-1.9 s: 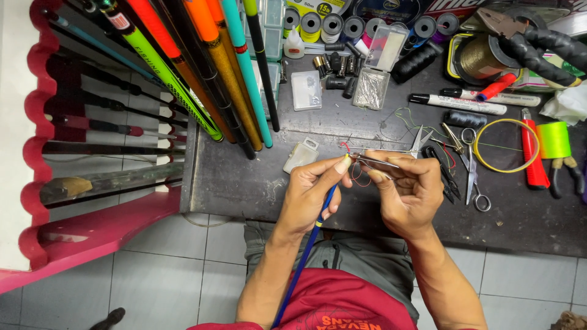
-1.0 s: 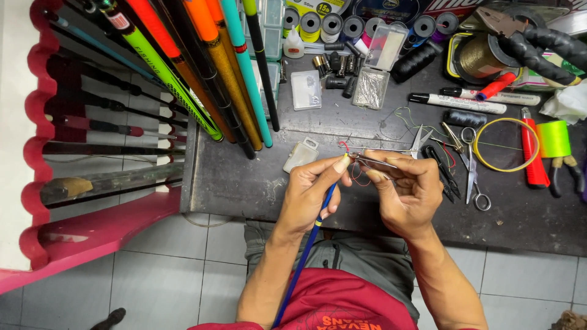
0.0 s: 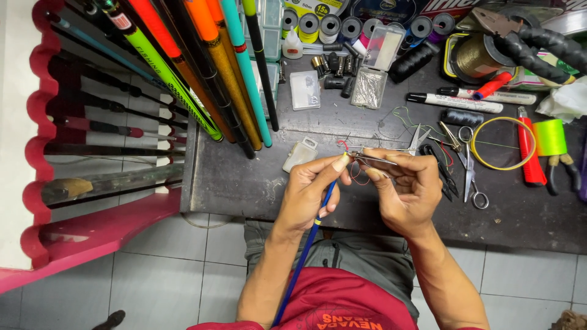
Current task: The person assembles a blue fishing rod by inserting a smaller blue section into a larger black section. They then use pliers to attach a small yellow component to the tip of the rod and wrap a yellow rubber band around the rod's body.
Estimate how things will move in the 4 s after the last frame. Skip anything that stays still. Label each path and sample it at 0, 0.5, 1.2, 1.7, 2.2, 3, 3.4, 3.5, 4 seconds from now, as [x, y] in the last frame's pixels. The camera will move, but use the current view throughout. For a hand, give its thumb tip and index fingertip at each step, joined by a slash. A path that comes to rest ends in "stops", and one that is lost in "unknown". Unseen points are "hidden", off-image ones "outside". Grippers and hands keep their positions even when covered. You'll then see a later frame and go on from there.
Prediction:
left hand: [343, 160]/[355, 170] [341, 165]/[353, 166] [345, 163]/[353, 179] [344, 162]/[354, 177] [345, 173]/[352, 162] [344, 170]/[351, 157] stops

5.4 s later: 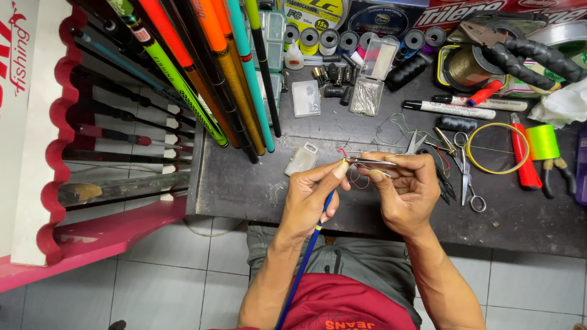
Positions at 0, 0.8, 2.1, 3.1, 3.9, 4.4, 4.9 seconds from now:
blue and black fishing rod: [306, 256] [307, 255] [313, 248] [313, 243] [314, 246] [313, 250] [315, 258]
silver nail clipper: [372, 163] [373, 163] [408, 108] [403, 112] [402, 121] [394, 142] hidden
left hand: [341, 168]/[349, 158] [342, 169]/[349, 159] [347, 164]/[356, 165] [346, 162]/[355, 153] [330, 156]/[357, 158] [345, 168]/[356, 159] [352, 176]/[359, 166]
right hand: [374, 172]/[391, 159] [374, 172]/[392, 159] [416, 91]/[421, 99] [410, 97]/[414, 102] [406, 100]/[412, 110] [392, 117]/[403, 127] [372, 143]/[387, 147]

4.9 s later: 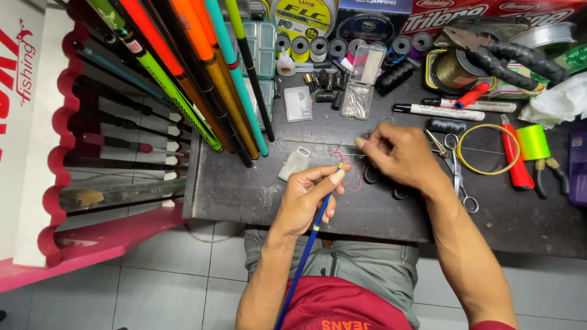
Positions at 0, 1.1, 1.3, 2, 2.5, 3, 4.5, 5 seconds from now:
blue and black fishing rod: [305, 257] [299, 264] [298, 263] [310, 254] [316, 261] [321, 268] [360, 195] [368, 188]
left hand: [340, 176]/[347, 166] [341, 182]/[349, 174] [338, 180]/[346, 172] [348, 184]/[351, 181] [345, 171]/[363, 190] [321, 229]/[320, 241] [330, 204]/[335, 198] [345, 192]/[349, 185]
right hand: [360, 144]/[375, 148] [354, 142]/[348, 150] [365, 154]/[357, 159] [296, 266]/[293, 284] [308, 256]/[303, 274] [344, 231]/[332, 246] [471, 189]/[456, 179] [481, 187]/[468, 177]

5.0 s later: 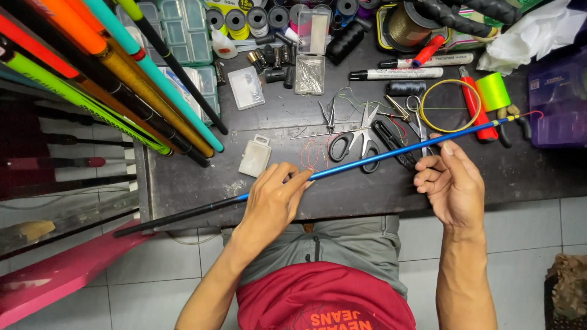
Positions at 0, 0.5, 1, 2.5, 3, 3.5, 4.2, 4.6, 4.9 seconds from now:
blue and black fishing rod: [330, 171] [331, 171] [329, 170] [312, 168] stops
yellow and white tape ring: [449, 106] [449, 106] [449, 106] [464, 82] [497, 78] [341, 131] [330, 147] [321, 196] [325, 229]
right hand: [446, 149]/[432, 141] [448, 156]/[430, 148] [458, 152]/[450, 148] [479, 95]/[488, 64] [529, 65]/[534, 48] [369, 139]/[365, 119] [341, 166]/[365, 124] [342, 188]/[344, 172] [343, 206]/[344, 191]

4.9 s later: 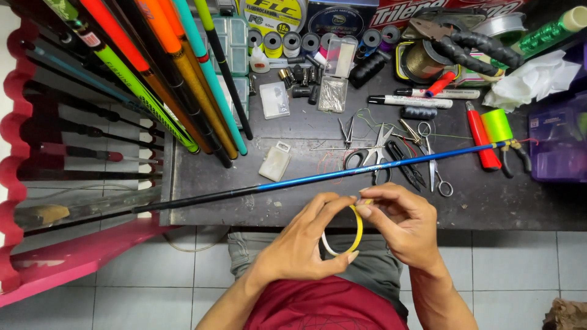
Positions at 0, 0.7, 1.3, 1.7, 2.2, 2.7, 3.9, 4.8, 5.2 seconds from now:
yellow and white tape ring: [341, 229] [352, 233] [350, 240] [344, 239] [338, 237] [305, 217] [301, 214] [298, 215] [296, 205]
black cutting pliers: [405, 163] [405, 163] [405, 163] [405, 163] [405, 163] [405, 163] [395, 137] [496, 109] [472, 137]
left hand: [353, 255]/[355, 200] [364, 246]/[356, 203] [362, 245]/[367, 224] [357, 237]/[364, 217] [347, 238]/[359, 204] [310, 219]/[325, 180] [306, 210]/[319, 179] [302, 206]/[315, 175] [297, 195]/[317, 167]
right hand: [361, 208]/[363, 194] [390, 220]/[404, 206] [369, 211]/[380, 189] [363, 214]/[376, 188] [359, 206]/[372, 182] [400, 154]/[408, 142] [387, 147]/[395, 128] [536, 116]/[538, 112] [481, 151]/[483, 124]

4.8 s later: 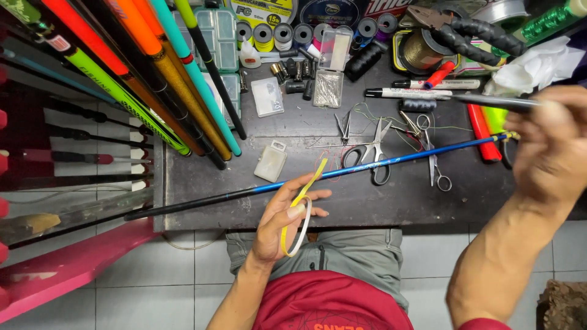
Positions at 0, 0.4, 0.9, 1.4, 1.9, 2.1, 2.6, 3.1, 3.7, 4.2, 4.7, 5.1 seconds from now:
yellow and white tape ring: [296, 220] [294, 210] [295, 141] [322, 128] [321, 136] [318, 136] [294, 133] [298, 140] stops
black cutting pliers: [500, 103] [477, 132] [394, 93] [422, 48] [405, 53] [403, 55] [377, 74] [380, 81] stops
left hand: [300, 210]/[313, 177] [294, 200]/[314, 168] [303, 145]/[326, 94] [332, 130]/[352, 79] [329, 138]/[353, 93] [324, 137]/[353, 97] [294, 126]/[341, 88] [292, 142]/[344, 107] stops
right hand: [541, 109]/[543, 103] [484, 146]/[486, 118] [402, 83]/[368, 73] [379, 72]/[380, 74] [357, 97]/[373, 86] [355, 99]/[369, 86] [373, 94]/[350, 102] [370, 99]/[347, 117] stops

